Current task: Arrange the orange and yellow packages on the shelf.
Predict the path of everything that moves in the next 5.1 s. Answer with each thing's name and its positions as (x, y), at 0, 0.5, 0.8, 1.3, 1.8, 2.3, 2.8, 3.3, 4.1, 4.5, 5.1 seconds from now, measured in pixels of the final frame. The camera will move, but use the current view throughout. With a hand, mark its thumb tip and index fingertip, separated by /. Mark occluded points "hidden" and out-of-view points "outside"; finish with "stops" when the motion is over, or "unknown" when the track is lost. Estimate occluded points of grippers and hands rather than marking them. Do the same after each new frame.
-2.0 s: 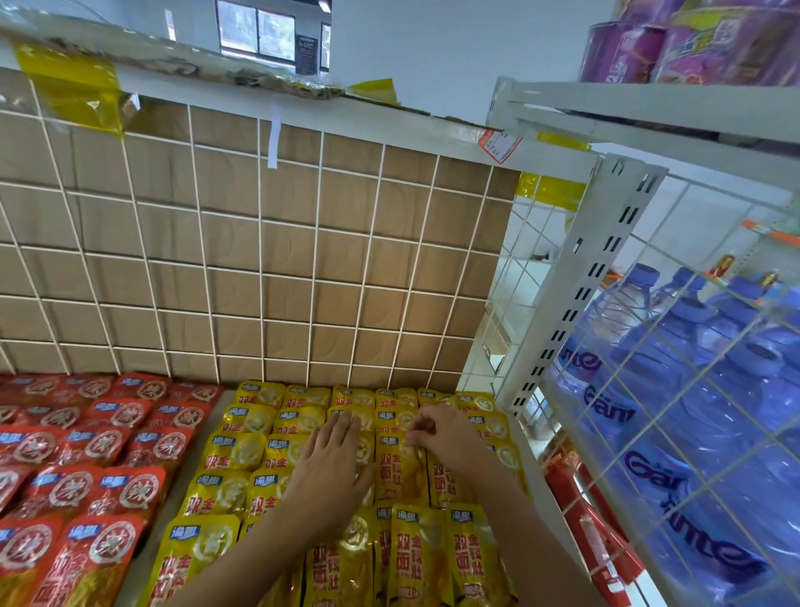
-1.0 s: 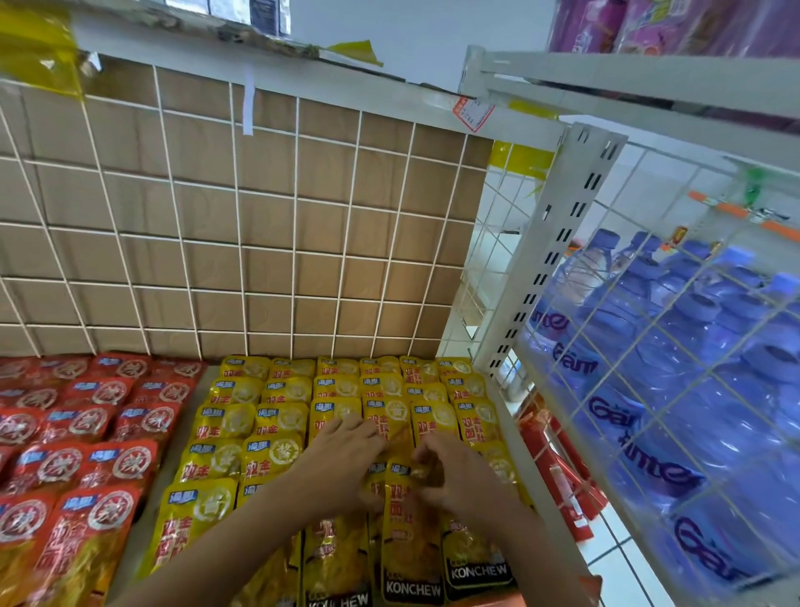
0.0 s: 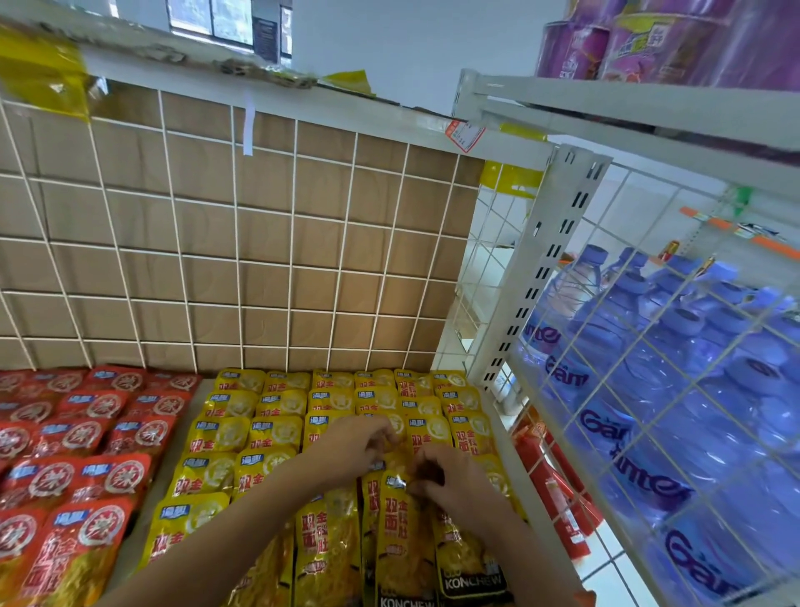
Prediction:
yellow KONCHEW snack packet: (405, 541) (403, 547) (399, 549) (399, 550) (394, 550) (394, 552) (394, 553) (390, 532) stops
yellow KONCHEW snack packet: (386, 448) (380, 430) stops
left hand: (380, 443)/(397, 435) (377, 449)/(382, 413) (373, 463)/(381, 418) (369, 460)/(383, 426) (365, 445)/(381, 424) (353, 470)/(357, 416) (338, 504)/(338, 501) (371, 460)/(367, 413) (365, 421)/(378, 394) (365, 418)/(378, 394) (408, 403)/(411, 387)
right hand: (410, 481)/(409, 477) (398, 476)/(395, 466) (387, 474)/(386, 469) (385, 474)/(383, 464) (383, 476)/(381, 463) (383, 479)/(378, 469) (382, 482)/(379, 472) (368, 472)/(387, 419) (372, 470)/(384, 412) (373, 462)/(384, 411) (435, 420)/(436, 414)

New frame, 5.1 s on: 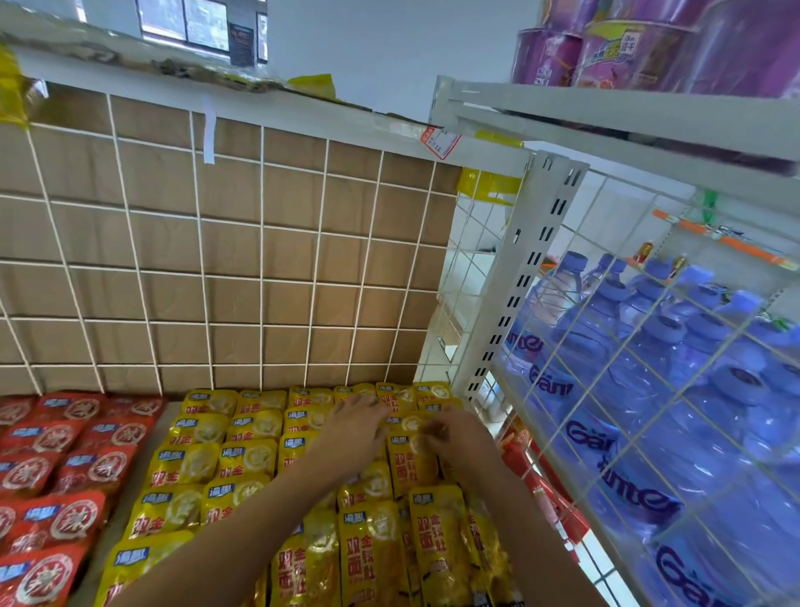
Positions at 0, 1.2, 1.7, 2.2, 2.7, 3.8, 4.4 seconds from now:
yellow KONCHEW snack packet: (444, 546) (444, 546) (444, 546) (444, 546) (444, 546) (471, 549) (475, 550)
left hand: (390, 419)/(393, 401) (394, 399)/(393, 398) (395, 398)/(394, 397) (392, 403)/(394, 397) (394, 394)/(398, 390) (430, 534)/(421, 481) (432, 532)/(415, 465)
right hand: (418, 435)/(419, 429) (419, 432)/(425, 425) (416, 430)/(420, 421) (418, 422)/(415, 417) (425, 412)/(421, 406) (483, 489)/(486, 491) (494, 490)/(495, 493)

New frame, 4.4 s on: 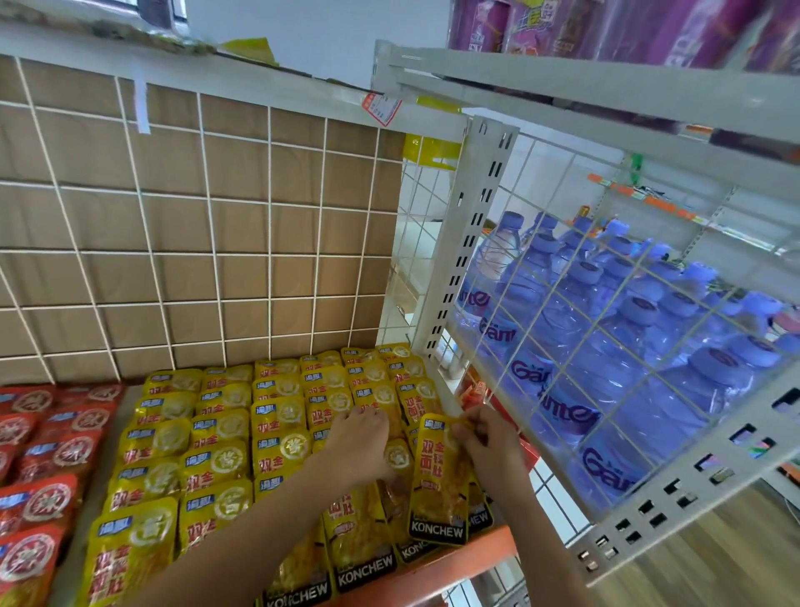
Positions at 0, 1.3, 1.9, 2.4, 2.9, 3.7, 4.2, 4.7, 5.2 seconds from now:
yellow KONCHEW snack packet: (440, 479) (433, 460) (417, 479) (413, 498) (412, 500) (411, 496) stops
yellow KONCHEW snack packet: (402, 498) (390, 460) (384, 439) (385, 433) stops
yellow KONCHEW snack packet: (476, 501) (476, 501) (476, 501) (476, 501) (476, 501) (476, 501) (476, 501) (476, 501) (455, 473)
left hand: (402, 470)/(383, 417) (391, 407)/(393, 404) (381, 423)/(378, 409) (370, 395)/(379, 400) (378, 420)/(369, 410) (375, 408)/(372, 406) (375, 407)/(376, 404) (404, 404)/(402, 392) (423, 416)/(422, 396)
right hand: (454, 427)/(455, 429) (445, 407)/(447, 409) (416, 425)/(417, 424) (402, 433)/(402, 425) (400, 436)/(400, 427) (400, 433)/(397, 422) (401, 437)/(400, 423) (458, 425)/(459, 414) (433, 459)/(457, 452)

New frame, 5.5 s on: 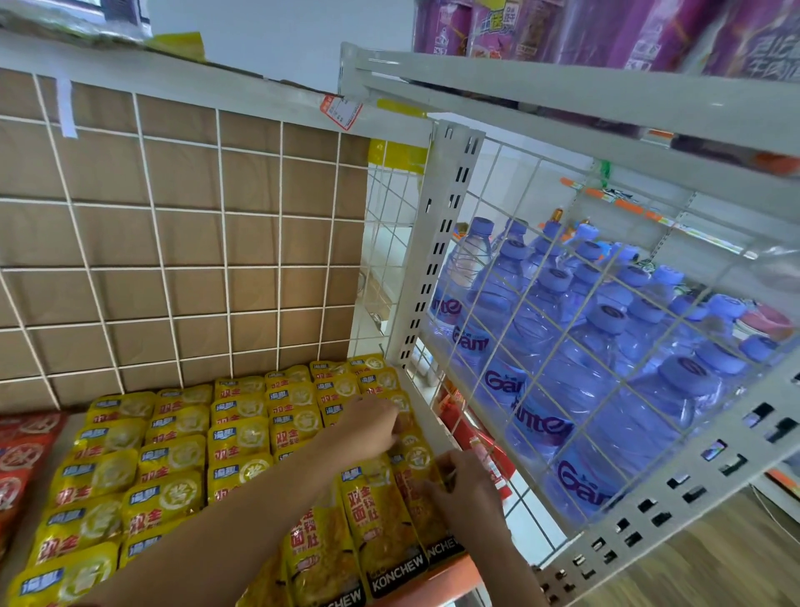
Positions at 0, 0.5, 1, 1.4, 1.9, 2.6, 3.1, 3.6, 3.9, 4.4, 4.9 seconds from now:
left hand: (398, 430)/(391, 419) (396, 418)/(398, 414) (403, 415)/(404, 409) (404, 413)/(405, 409) (401, 412)/(406, 411) (364, 376)/(370, 377) (383, 398)/(377, 392) (377, 389)/(366, 392) (376, 389)/(370, 391) (401, 423)/(388, 391) (398, 420)/(388, 393)
right hand: (412, 478)/(432, 467) (417, 473)/(433, 462) (423, 474)/(435, 467) (423, 474)/(437, 470) (426, 473)/(435, 457) (418, 431)/(425, 414) (409, 419)/(413, 419) (408, 414)/(411, 415) (405, 417)/(414, 417) (408, 428)/(418, 438) (415, 438)/(419, 444)

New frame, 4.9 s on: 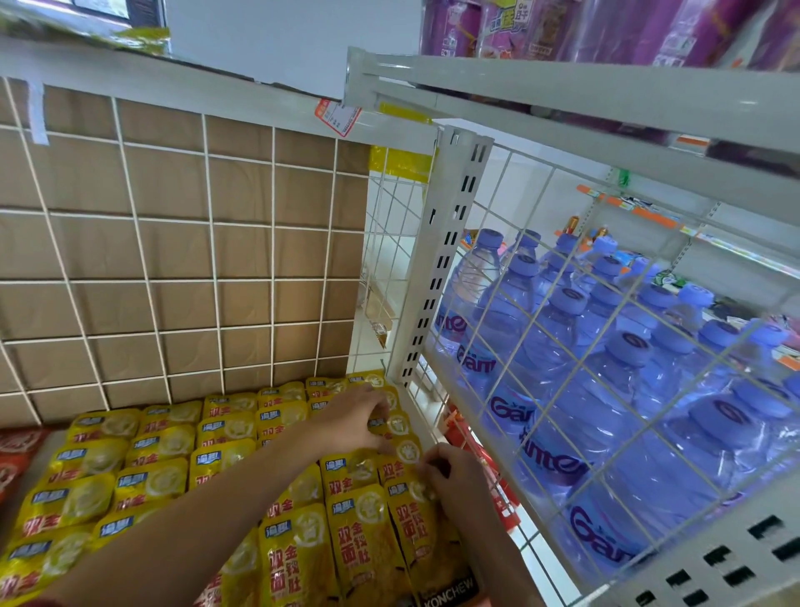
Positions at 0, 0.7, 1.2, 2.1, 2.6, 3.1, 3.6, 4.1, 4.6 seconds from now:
yellow KONCHEW snack packet: (426, 536) (413, 522) stops
left hand: (397, 446)/(387, 415) (363, 404)/(366, 397) (381, 419)/(369, 400) (382, 416)/(369, 408) (379, 415)/(371, 408) (306, 385)/(313, 370) (344, 465)/(330, 403) (357, 465)/(337, 406) (348, 415)/(335, 377)
right hand: (414, 466)/(418, 473) (404, 419)/(406, 420) (397, 415)/(401, 411) (394, 417)/(403, 410) (394, 413)/(405, 407) (392, 428)/(393, 409) (362, 425)/(363, 391) (355, 417)/(358, 387) (341, 403)/(340, 380)

